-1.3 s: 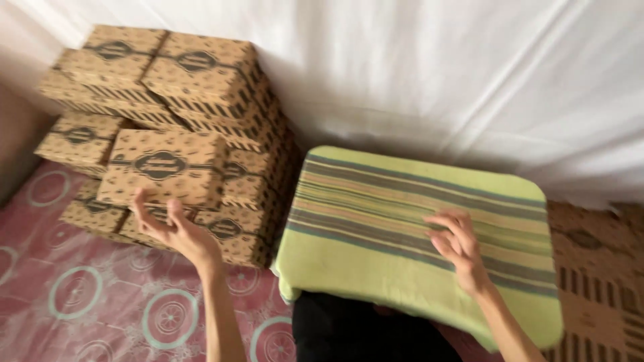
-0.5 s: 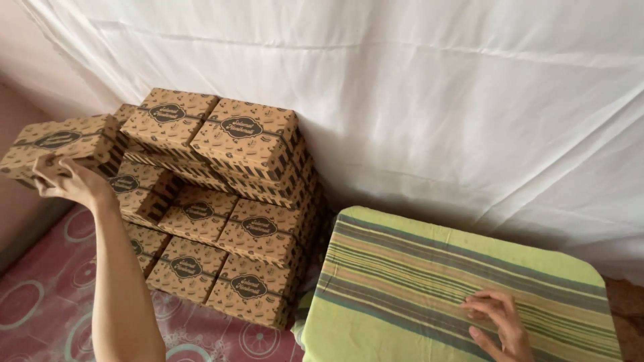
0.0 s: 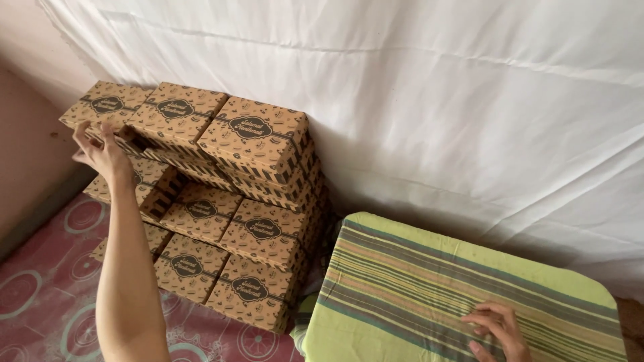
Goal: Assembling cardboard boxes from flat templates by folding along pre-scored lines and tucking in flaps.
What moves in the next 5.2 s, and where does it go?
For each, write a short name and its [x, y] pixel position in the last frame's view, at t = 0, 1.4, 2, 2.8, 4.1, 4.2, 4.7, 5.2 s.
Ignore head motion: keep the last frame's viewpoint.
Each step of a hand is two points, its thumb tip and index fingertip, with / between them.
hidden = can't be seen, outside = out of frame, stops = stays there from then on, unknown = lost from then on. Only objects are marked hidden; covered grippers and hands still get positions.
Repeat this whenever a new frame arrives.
cardboard box template with striped flaps: [633, 330] [633, 330] [633, 330] [633, 330] outside outside outside outside
left hand: [104, 121]/[89, 120] [393, 271]/[389, 248] [384, 268]/[376, 247] [385, 267]/[376, 245] [385, 267]/[375, 246] [385, 267]/[376, 246] [381, 269]/[373, 245] [379, 269]/[372, 246]
right hand: [469, 344]/[465, 323] [611, 358]/[611, 336] outside [599, 359]/outside outside outside outside outside

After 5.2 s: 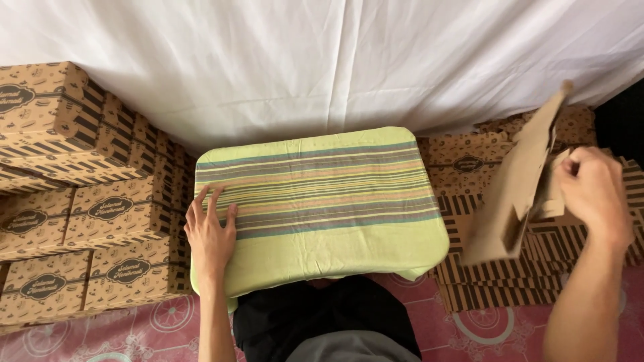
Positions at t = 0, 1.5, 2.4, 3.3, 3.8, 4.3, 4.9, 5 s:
cardboard box template with striped flaps: [528, 176] [463, 42] hidden [354, 207] [336, 218] [356, 201] [362, 198] [362, 198]
flat printed cardboard box template: [506, 196] [469, 179] [352, 200] [330, 223] [393, 178] [512, 143] [482, 199] [482, 199]
left hand: [234, 207]/[220, 189] [235, 205]/[222, 192] [279, 270]/[276, 273] [313, 279]/[318, 265] [315, 277]/[319, 248] [325, 290]/[324, 263] [327, 288]/[324, 270] [326, 288]/[325, 274]
right hand: [564, 170]/[568, 176] [598, 120]/[593, 127] [422, 230]/[422, 224] [328, 247]/[326, 246] [379, 189]/[381, 192] [617, 247]/[623, 232] [563, 275]/[558, 271] [561, 278]/[562, 277]

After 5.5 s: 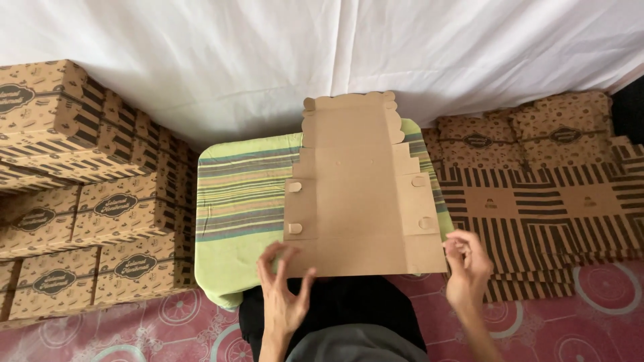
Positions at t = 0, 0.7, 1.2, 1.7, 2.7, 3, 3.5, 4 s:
cardboard box template with striped flaps: [357, 188] [325, 193] [321, 191] [324, 188] [323, 189] [323, 189] [322, 191] [320, 186]
left hand: [320, 271]/[303, 250] [288, 265]/[279, 246] [342, 254]/[330, 216] [354, 248]/[345, 211] [328, 207]/[311, 177] [338, 245]/[318, 211] [348, 257]/[340, 222] [337, 239]/[312, 207]
right hand: [451, 243]/[450, 235] [391, 253]/[392, 214] [363, 246]/[348, 215] [364, 262]/[363, 223] [354, 248]/[353, 211] [354, 248]/[352, 210] [350, 221]/[346, 189] [351, 239]/[348, 204]

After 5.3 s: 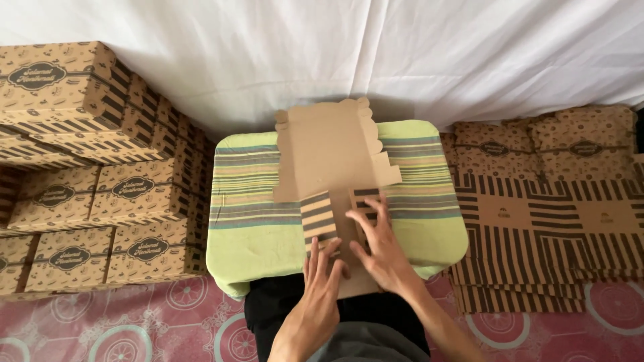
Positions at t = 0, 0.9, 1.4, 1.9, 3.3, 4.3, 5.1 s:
cardboard box template with striped flaps: [337, 196] [342, 205] [346, 203] [347, 204] [345, 202] stops
left hand: [324, 298]/[345, 277] [294, 191]/[285, 170] [323, 179]/[317, 160] [366, 199]/[355, 173] [360, 191]/[357, 163] [362, 190]/[357, 163] [315, 310]/[308, 289]
right hand: [348, 246]/[347, 216] [388, 180]/[388, 156] [378, 192]/[374, 162] [377, 190]/[375, 157] [358, 161]/[356, 138] [386, 231]/[367, 210] [393, 300]/[387, 271]

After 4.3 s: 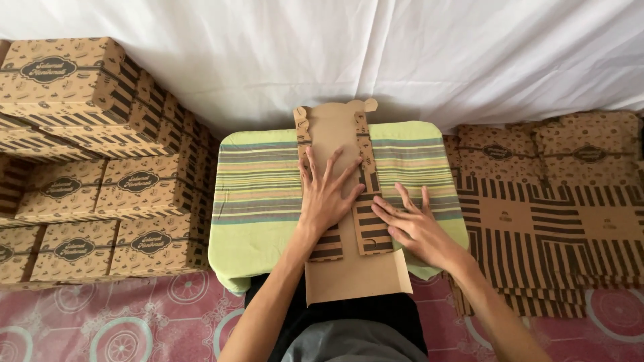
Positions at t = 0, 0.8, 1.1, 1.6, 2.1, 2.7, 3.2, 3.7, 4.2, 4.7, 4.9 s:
cardboard box template with striped flaps: [347, 199] [343, 197] [345, 194] [343, 189] [343, 184] [340, 180] stops
left hand: [365, 186]/[361, 159] [316, 303]/[310, 282] [328, 299]/[325, 280] [324, 260]/[328, 240] [323, 246]/[315, 227] [302, 247]/[280, 219] [310, 249]/[278, 219] [311, 248]/[281, 217] [311, 245]/[285, 213] [311, 244]/[296, 223] [311, 245]/[296, 225]
right hand: [388, 227]/[370, 207] [393, 295]/[389, 266] [397, 285]/[393, 262] [400, 245]/[394, 220] [354, 260]/[348, 247] [318, 256]/[309, 244] [319, 256]/[308, 245] [319, 255]/[308, 246] [317, 255]/[308, 246] [327, 240]/[322, 235] [317, 239]/[317, 242]

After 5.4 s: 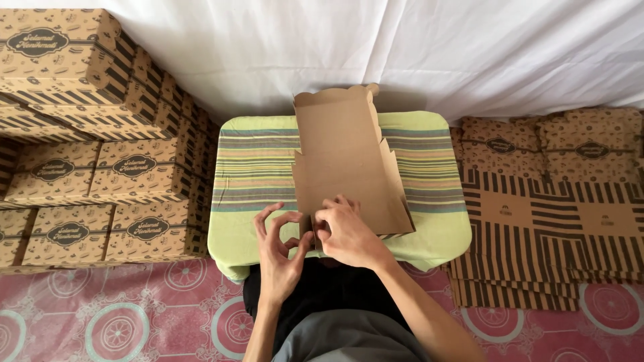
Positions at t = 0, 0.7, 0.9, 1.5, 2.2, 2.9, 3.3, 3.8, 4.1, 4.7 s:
left hand: [315, 236]/[302, 217] [316, 240]/[321, 237] [304, 233]/[308, 232] [384, 246]/[378, 229] [389, 233]/[386, 216] [395, 234]/[394, 221] [398, 234]/[396, 225] [390, 234]/[393, 221] [391, 235]/[398, 225] [390, 234]/[395, 208]
right hand: [324, 233]/[323, 236] [328, 229]/[328, 230] [358, 214]/[359, 208] [396, 228]/[399, 212] [407, 228]/[404, 212] [396, 221]/[397, 216] [398, 224]/[398, 218] [392, 230]/[395, 218] stops

